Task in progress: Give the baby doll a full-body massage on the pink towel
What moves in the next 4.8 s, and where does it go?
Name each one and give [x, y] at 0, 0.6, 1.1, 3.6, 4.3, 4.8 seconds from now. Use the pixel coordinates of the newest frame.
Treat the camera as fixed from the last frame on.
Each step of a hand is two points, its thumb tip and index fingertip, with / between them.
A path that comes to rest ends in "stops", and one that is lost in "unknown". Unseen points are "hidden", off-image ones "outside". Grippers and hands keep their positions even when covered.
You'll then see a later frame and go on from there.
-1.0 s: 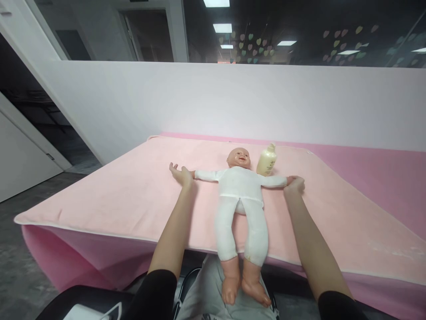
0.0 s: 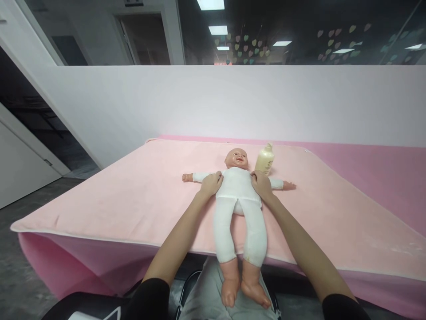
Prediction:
left hand: [222, 176]/[221, 178] [218, 174]/[216, 181] [210, 170]/[197, 161] [220, 173]/[212, 162] [220, 172]/[217, 165] [221, 172]/[219, 168]
right hand: [254, 177]/[250, 176] [259, 176]/[263, 180] [260, 175]/[274, 168] [269, 174]/[272, 168] [254, 172]/[252, 167] [255, 173]/[254, 174]

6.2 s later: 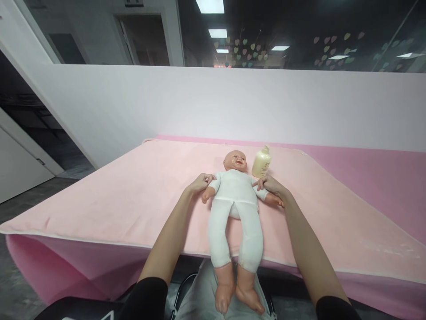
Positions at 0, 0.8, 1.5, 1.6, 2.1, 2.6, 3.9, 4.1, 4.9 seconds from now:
left hand: [210, 186]/[208, 184] [217, 173]/[219, 172] [215, 172]/[214, 179] [215, 172]/[215, 178] [215, 173]/[214, 177] [216, 177]/[216, 169] [216, 172]/[217, 176] stops
right hand: [263, 185]/[263, 189] [253, 179]/[250, 179] [251, 172]/[253, 179] [252, 171]/[253, 179] [252, 172]/[252, 178] [254, 179]/[250, 177] [253, 173]/[250, 176] stops

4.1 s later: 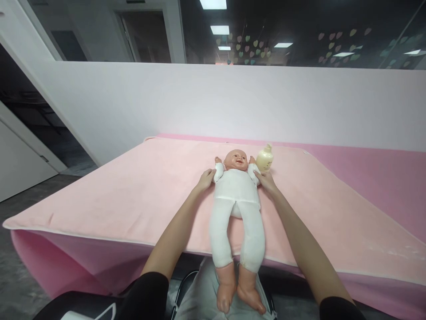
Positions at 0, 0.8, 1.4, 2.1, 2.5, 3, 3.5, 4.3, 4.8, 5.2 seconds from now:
left hand: [216, 170]/[216, 175] [217, 170]/[216, 176] [220, 176]/[223, 169] [213, 183]/[211, 183] [219, 179]/[223, 172] [220, 171]/[221, 174] [220, 170]/[219, 176] [220, 176]/[222, 169] [213, 183]/[213, 181] [218, 180]/[221, 176]
right hand: [253, 171]/[253, 176] [253, 171]/[253, 176] [252, 177]/[250, 174] [261, 185]/[258, 185] [257, 183]/[252, 177] [253, 173]/[251, 176] [252, 173]/[253, 176] [253, 179]/[250, 176] [257, 184]/[254, 182] [256, 183]/[252, 176]

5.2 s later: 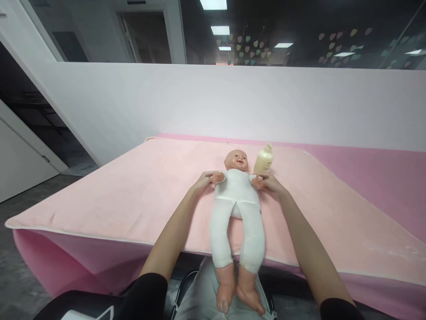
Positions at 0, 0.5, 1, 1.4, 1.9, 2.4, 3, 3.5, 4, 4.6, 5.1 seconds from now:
left hand: [218, 181]/[221, 177] [220, 171]/[218, 178] [220, 171]/[217, 179] [221, 180]/[223, 176] [213, 184]/[219, 182] [217, 181]/[221, 177] [220, 172]/[219, 165] unknown
right hand: [256, 183]/[252, 176] [251, 173]/[252, 176] [252, 173]/[252, 176] [253, 182]/[251, 177] [257, 183]/[254, 181] [253, 177]/[250, 175] [252, 172]/[252, 176] [251, 174]/[251, 177] [256, 186]/[252, 181] [257, 183]/[251, 178] [253, 174]/[251, 175]

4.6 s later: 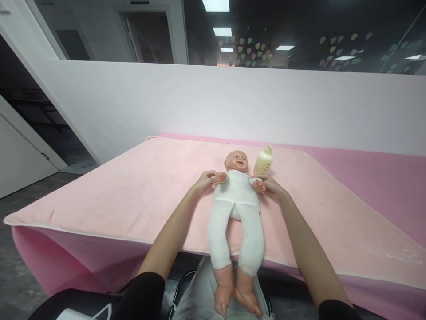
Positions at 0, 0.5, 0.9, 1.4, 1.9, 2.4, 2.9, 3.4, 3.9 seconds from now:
left hand: [220, 182]/[218, 179] [220, 171]/[216, 170] [220, 172]/[221, 169] [215, 183]/[213, 182] [220, 180]/[219, 176] [221, 171]/[221, 170] [225, 178]/[219, 167] [217, 170]/[212, 166] [207, 166]/[201, 165]
right hand: [256, 184]/[251, 179] [253, 175]/[251, 176] [251, 174]/[251, 175] [256, 186]/[252, 182] [253, 181]/[250, 178] [252, 175]/[250, 176] [246, 179]/[248, 175] [254, 173]/[258, 170] [274, 168]/[274, 169]

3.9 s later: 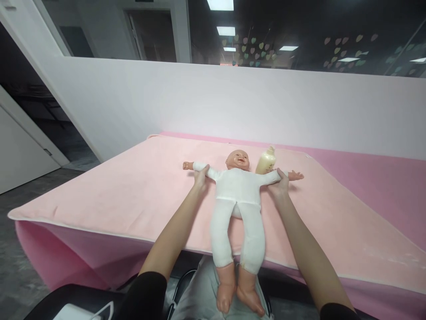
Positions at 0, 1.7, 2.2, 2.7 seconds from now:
left hand: [209, 165]/[203, 164] [182, 164]/[182, 169] stops

